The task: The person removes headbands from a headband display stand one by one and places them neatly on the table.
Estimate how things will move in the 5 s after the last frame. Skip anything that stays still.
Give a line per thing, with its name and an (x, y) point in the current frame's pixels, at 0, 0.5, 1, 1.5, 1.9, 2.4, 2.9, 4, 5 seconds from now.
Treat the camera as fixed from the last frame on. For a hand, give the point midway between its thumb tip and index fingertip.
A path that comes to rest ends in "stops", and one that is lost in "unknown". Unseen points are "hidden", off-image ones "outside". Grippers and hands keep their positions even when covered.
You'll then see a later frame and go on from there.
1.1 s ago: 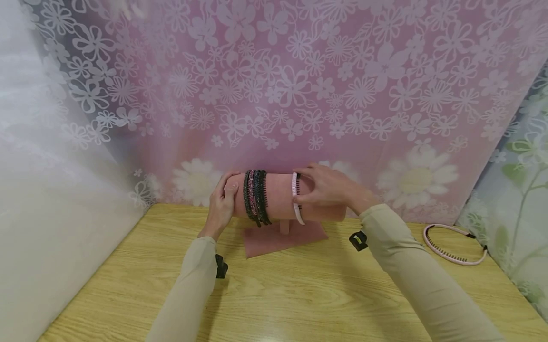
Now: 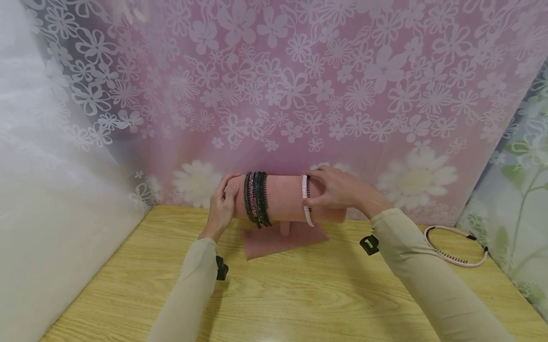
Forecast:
light pink toothed headband: (306, 198) (312, 198) (318, 198) (322, 199) (326, 199) (331, 199) (333, 199) (336, 196) (342, 195)
right hand: (308, 187) (315, 187) (321, 188) (326, 188) (329, 188) (334, 188) (335, 189) (341, 193) (349, 207)

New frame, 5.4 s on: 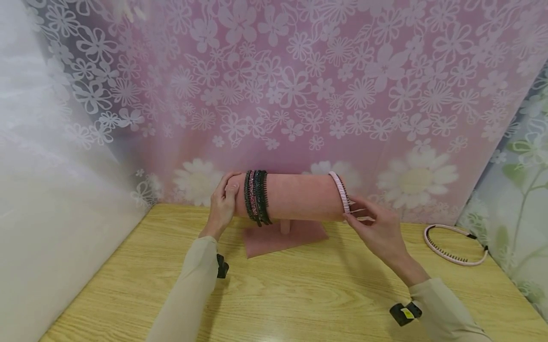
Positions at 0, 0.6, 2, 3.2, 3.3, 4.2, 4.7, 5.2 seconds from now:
light pink toothed headband: (342, 193) (343, 192) (360, 197) (379, 216) (380, 217) (390, 231) (392, 234) (395, 237)
pink velvet headband display stand: (286, 200) (286, 201) (286, 200) (286, 200) (286, 200) (286, 200) (276, 201) (272, 200)
left hand: (245, 176) (244, 176) (245, 176) (244, 177) (244, 176) (243, 176) (232, 176) (229, 176)
right hand: (351, 207) (351, 206) (369, 212) (388, 230) (389, 232) (394, 243) (394, 246) (396, 250)

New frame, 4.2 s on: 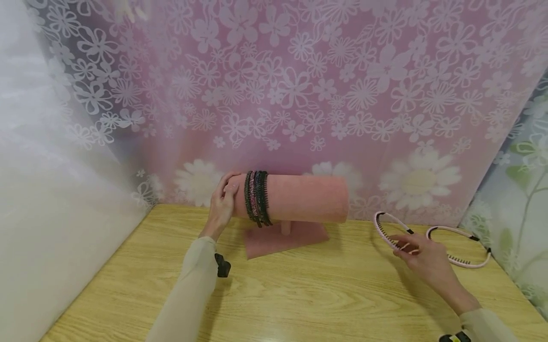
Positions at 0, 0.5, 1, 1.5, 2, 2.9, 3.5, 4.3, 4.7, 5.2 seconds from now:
pink velvet headband display stand: (287, 201) (277, 202) stops
left hand: (244, 176) (233, 177) stops
right hand: (396, 245) (396, 248) (398, 252) (396, 255) (395, 251) (378, 222) (362, 209) (331, 198) (317, 191) (303, 185)

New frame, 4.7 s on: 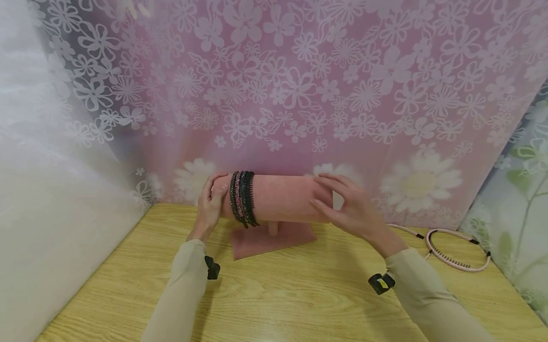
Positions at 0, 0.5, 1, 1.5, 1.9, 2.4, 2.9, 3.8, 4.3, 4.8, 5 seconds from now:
right hand: (319, 192) (304, 186) (293, 185) (280, 182) (271, 180) (262, 180) (257, 181) (257, 182) stops

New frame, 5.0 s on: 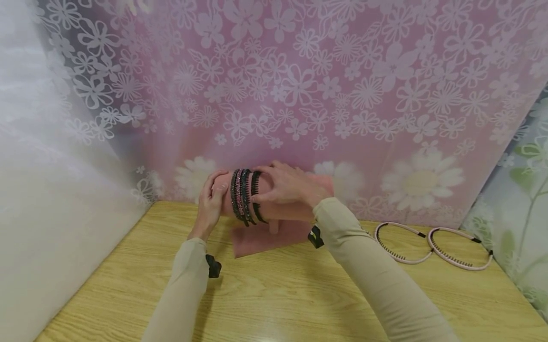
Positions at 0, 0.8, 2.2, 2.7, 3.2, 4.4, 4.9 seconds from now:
black toothed headband: (255, 196) (261, 196) (277, 197) (281, 197) (285, 197) (296, 197) (302, 197)
right hand: (257, 184) (265, 185) (281, 186) (285, 186) (288, 186) (299, 186) (305, 187)

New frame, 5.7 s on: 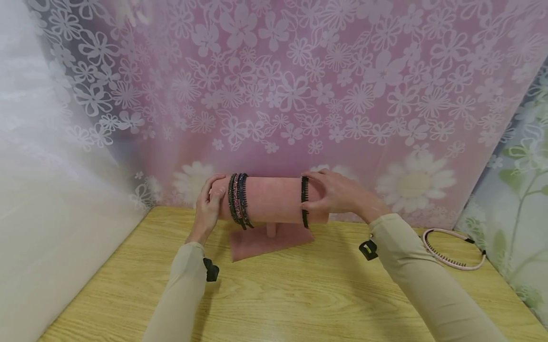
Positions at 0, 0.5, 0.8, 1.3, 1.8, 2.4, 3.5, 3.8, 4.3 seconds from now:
black toothed headband: (305, 200) (309, 200) (311, 200) (316, 201) (321, 200) (323, 200) (325, 196) (325, 195) (332, 196)
right hand: (307, 189) (311, 190) (313, 190) (318, 190) (321, 190) (325, 192) (334, 213) (334, 214) (338, 215)

